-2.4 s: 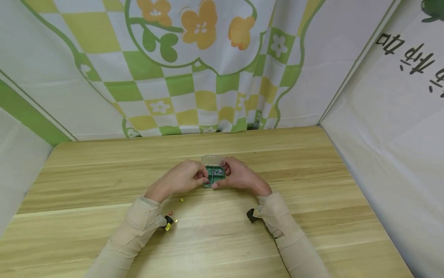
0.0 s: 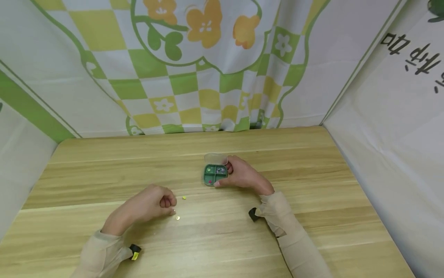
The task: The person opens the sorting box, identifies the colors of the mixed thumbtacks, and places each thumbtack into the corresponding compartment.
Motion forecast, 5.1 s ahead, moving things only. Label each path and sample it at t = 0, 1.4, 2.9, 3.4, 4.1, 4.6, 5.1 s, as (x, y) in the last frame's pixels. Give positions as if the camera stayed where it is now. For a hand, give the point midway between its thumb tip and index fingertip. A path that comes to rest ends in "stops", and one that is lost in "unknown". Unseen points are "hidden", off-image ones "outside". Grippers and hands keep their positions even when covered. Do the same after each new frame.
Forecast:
red thumbtack: (173, 211) (176, 208) (197, 180) (203, 178) (209, 176) (209, 175) (207, 180)
left hand: (170, 208) (171, 205) (190, 181) (198, 177) (202, 176) stops

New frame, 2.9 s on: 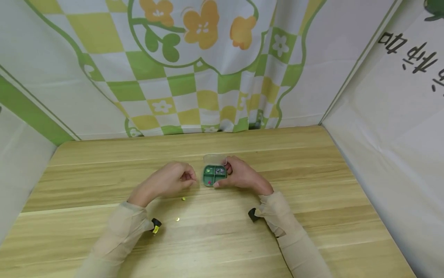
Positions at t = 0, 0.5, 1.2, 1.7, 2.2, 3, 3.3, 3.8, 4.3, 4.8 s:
red thumbtack: (196, 181) (202, 179) (208, 177) (209, 176) (207, 180) stops
left hand: (189, 182) (197, 178) (201, 177) (202, 176) (202, 175) (197, 177) (192, 180) (183, 189) (180, 196) (179, 197)

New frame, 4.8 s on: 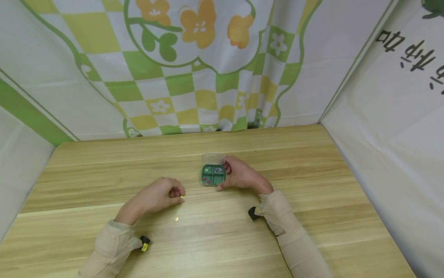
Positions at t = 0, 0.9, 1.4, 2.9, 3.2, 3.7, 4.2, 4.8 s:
gold thumbtack: (182, 197) (182, 197) (183, 198) (188, 182) (191, 180) (197, 175) (211, 172) (214, 173)
left hand: (178, 197) (178, 198) (178, 198) (181, 184) (183, 181) (191, 177) (204, 173) (208, 175)

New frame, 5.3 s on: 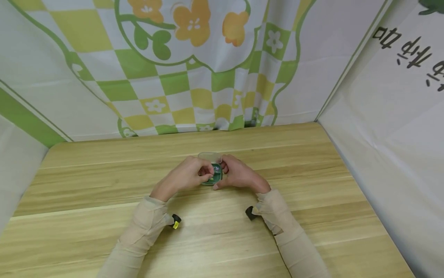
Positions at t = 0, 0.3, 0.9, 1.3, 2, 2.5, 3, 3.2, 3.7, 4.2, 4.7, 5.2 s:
gold thumbtack: (173, 220) (173, 220) (173, 220) (173, 220) (173, 220) (173, 220) (174, 219) (174, 219) (174, 219) (174, 217) (179, 202) (187, 194)
left hand: (206, 175) (206, 175) (198, 182) (189, 190) (174, 215) (170, 217) (169, 217) (169, 217) (168, 217) (169, 215) (172, 202) (180, 195)

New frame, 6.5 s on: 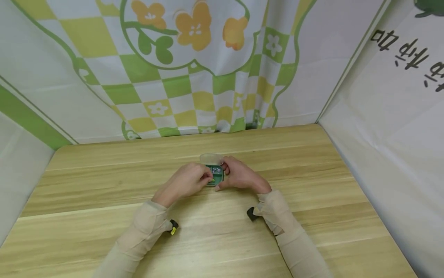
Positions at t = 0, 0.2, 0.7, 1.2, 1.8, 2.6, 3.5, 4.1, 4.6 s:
green sorting box with clear lid: (212, 175) (212, 175) (212, 175) (212, 175) (211, 175) (211, 174) (210, 166) (212, 163) (213, 161)
left hand: (206, 179) (208, 178) (211, 177) (211, 177) (198, 164) (196, 155) (197, 154) (200, 159) (202, 159)
right hand: (212, 178) (212, 178) (212, 178) (212, 178) (211, 177) (211, 176) (212, 157) stops

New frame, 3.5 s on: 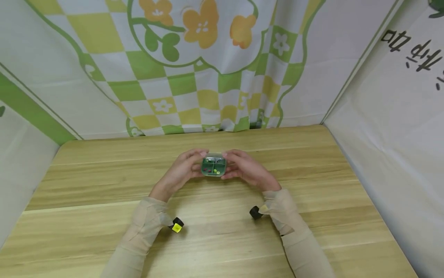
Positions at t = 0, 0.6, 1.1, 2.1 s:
green sorting box with clear lid: (214, 165) (215, 162) (216, 160) (225, 176)
left hand: (201, 153) (204, 157) (205, 157) (208, 170)
right hand: (216, 156) (216, 157) (212, 156) (218, 176)

